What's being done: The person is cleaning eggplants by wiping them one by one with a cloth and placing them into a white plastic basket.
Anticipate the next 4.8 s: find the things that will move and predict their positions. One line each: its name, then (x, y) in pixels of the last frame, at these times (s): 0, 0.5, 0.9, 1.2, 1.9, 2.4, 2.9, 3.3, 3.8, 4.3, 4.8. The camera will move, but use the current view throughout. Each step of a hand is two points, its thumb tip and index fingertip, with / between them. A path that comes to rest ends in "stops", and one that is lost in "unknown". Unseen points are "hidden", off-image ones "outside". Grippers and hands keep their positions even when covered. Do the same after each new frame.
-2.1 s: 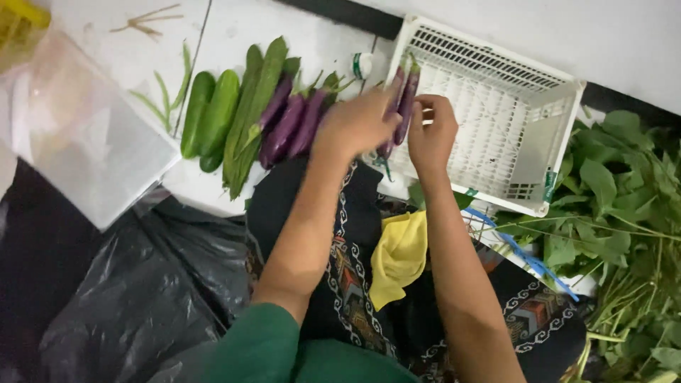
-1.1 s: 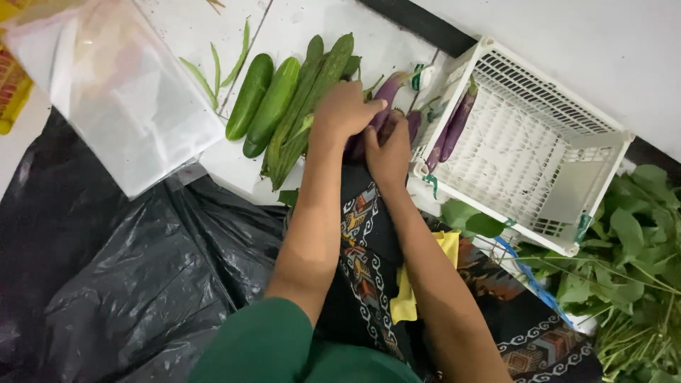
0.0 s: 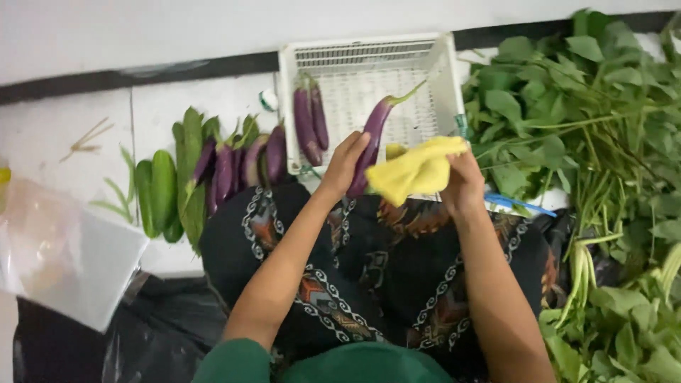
long purple eggplant: (370, 144) (386, 138) (418, 177) (369, 128) (406, 151) (371, 132) (412, 159) (387, 135) (393, 148) (378, 156) (382, 168)
yellow cloth: (415, 169) (405, 201) (441, 185) (416, 181) (423, 160) (374, 185) (425, 166) (384, 192) (401, 191) (385, 200) (425, 150)
left hand: (369, 133)/(369, 149) (377, 138)/(383, 158) (419, 167)/(418, 175) (355, 118)/(366, 135) (399, 157)/(411, 158) (358, 137)/(376, 139) (401, 168)/(418, 156) (376, 146)/(407, 145) (387, 162)/(396, 140) (381, 145)/(386, 155) (375, 158)/(382, 158)
right hand: (451, 155)/(447, 138) (415, 176)/(433, 148) (415, 173)/(446, 136) (408, 181)/(423, 155) (412, 183)/(400, 164) (358, 222)/(360, 201) (406, 188)/(400, 168) (365, 220)/(374, 195) (385, 201)/(388, 185) (405, 173)/(383, 178) (416, 168)/(416, 161)

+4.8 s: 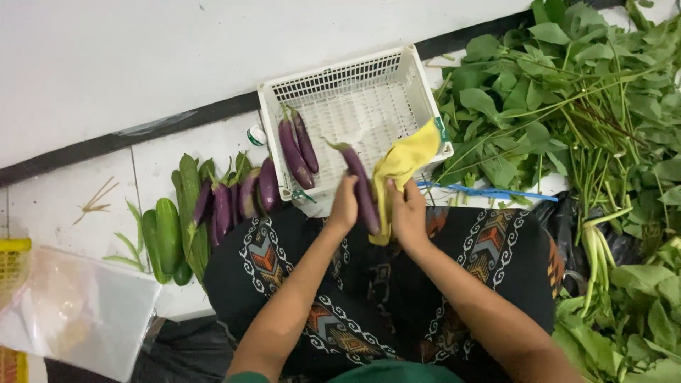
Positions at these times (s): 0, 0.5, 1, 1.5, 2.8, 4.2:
long purple eggplant: (362, 187) (343, 160) (379, 152) (372, 165) (370, 167) (336, 167)
yellow cloth: (402, 165) (327, 222) (368, 199) (367, 230) (370, 225) (353, 224)
left hand: (354, 179)/(362, 178) (335, 155)/(341, 172) (374, 221)/(362, 168) (372, 179)/(377, 182) (382, 182)/(378, 175) (335, 163)/(342, 163)
right hand: (391, 183)/(392, 177) (351, 233)/(334, 213) (380, 187)/(390, 149) (374, 193)/(384, 158) (397, 176)/(366, 190) (358, 220)/(353, 230)

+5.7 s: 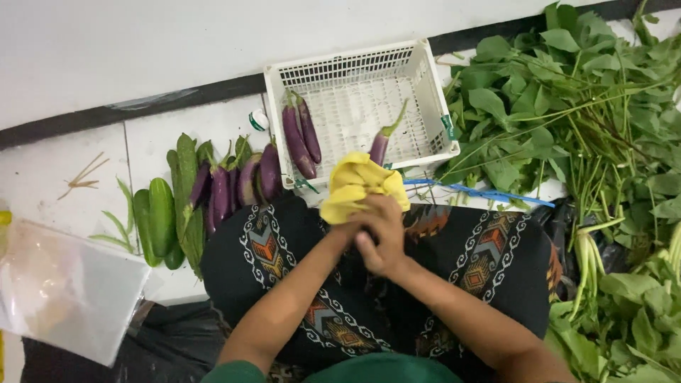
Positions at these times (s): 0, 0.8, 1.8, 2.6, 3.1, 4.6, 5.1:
long purple eggplant: (377, 154) (364, 166) (356, 160) (372, 170) (360, 174) (385, 212) (368, 174)
yellow cloth: (360, 186) (367, 203) (364, 206) (373, 192) (353, 233) (400, 166) (358, 219)
left hand: (366, 176)/(379, 161) (350, 166)/(363, 156) (351, 157)/(354, 140) (356, 177)/(363, 163) (347, 162)/(356, 160) (383, 187)/(390, 176) (363, 175)/(378, 182)
right hand: (360, 239)/(350, 216) (356, 216)/(370, 228) (343, 255)/(347, 241) (376, 206)/(381, 193) (358, 245)/(353, 230) (398, 175)/(413, 170) (361, 226)/(376, 234)

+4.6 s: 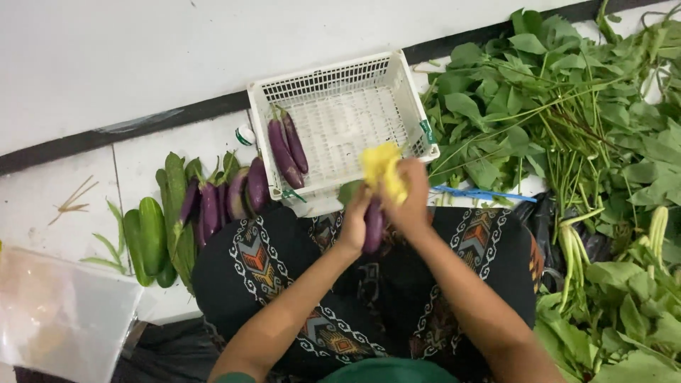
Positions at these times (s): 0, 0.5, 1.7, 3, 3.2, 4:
long purple eggplant: (373, 216) (356, 180) (364, 185) (350, 183) (343, 186) (379, 221)
yellow cloth: (384, 170) (346, 222) (362, 220) (357, 217) (341, 224) (394, 184)
left hand: (370, 192)/(377, 181) (350, 181)/(365, 188) (346, 189)/(363, 192) (342, 184)/(353, 184) (329, 178)/(344, 194) (380, 197)/(388, 194)
right hand: (382, 179)/(396, 174) (349, 229)/(364, 237) (360, 228)/(373, 231) (354, 229)/(367, 218) (341, 243)/(353, 230) (392, 180)/(401, 181)

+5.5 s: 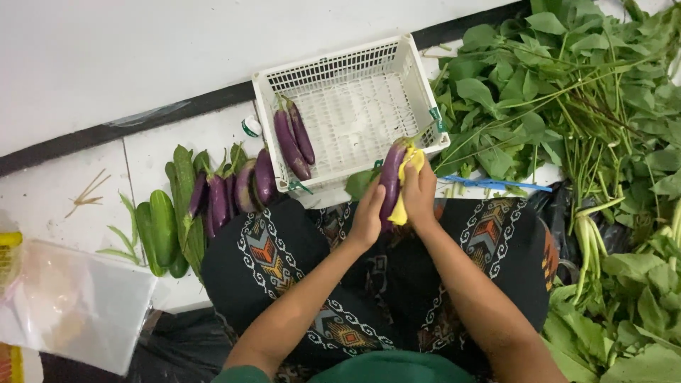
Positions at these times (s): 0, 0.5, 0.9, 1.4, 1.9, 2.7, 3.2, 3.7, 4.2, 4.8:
long purple eggplant: (389, 184) (366, 165) (366, 165) (368, 159) (390, 189) (376, 169) (393, 197) (388, 165) (371, 167) (380, 163)
yellow cloth: (406, 179) (378, 182) (373, 218) (369, 194) (407, 170) (369, 216) (405, 183) (385, 197) (363, 217) (377, 194)
left hand: (385, 185)/(392, 168) (356, 163)/(360, 153) (351, 161)/(356, 161) (354, 172)/(366, 163) (386, 184)/(398, 195) (361, 176)/(374, 170) (389, 191)/(402, 179) (376, 181)/(384, 178) (357, 174)/(368, 161) (364, 179)/(372, 170)
right hand: (410, 166)/(404, 163) (368, 195)/(383, 167) (357, 207)/(366, 182) (359, 215)/(370, 190) (404, 169)/(416, 155) (365, 210)/(378, 206) (422, 165)/(421, 158) (383, 188)/(391, 176) (362, 210)/(372, 198) (379, 184)/(389, 175)

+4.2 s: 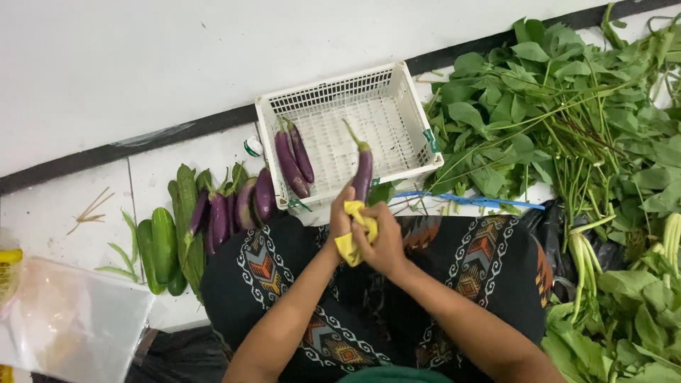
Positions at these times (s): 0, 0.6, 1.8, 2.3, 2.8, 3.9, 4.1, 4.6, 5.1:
long purple eggplant: (362, 183) (370, 179) (382, 211) (362, 177) (340, 182) (378, 211) (367, 199) (379, 211) (364, 184)
yellow cloth: (354, 230) (367, 209) (392, 188) (357, 216) (342, 238) (393, 198) (372, 217) (392, 207) (362, 223)
left hand: (349, 189)/(359, 177) (355, 195)/(363, 186) (375, 202)/(385, 193) (349, 189)/(356, 185) (328, 184)/(337, 174) (374, 194)/(387, 194) (357, 194)/(369, 193) (377, 198)/(387, 187) (342, 187)/(367, 196)
right hand: (353, 223)/(363, 212) (369, 198)/(379, 190) (402, 170)/(412, 165) (359, 200)/(365, 189) (343, 226)/(347, 217) (391, 176)/(397, 177) (367, 195)/(375, 190) (387, 184)/(394, 187) (353, 214)/(361, 211)

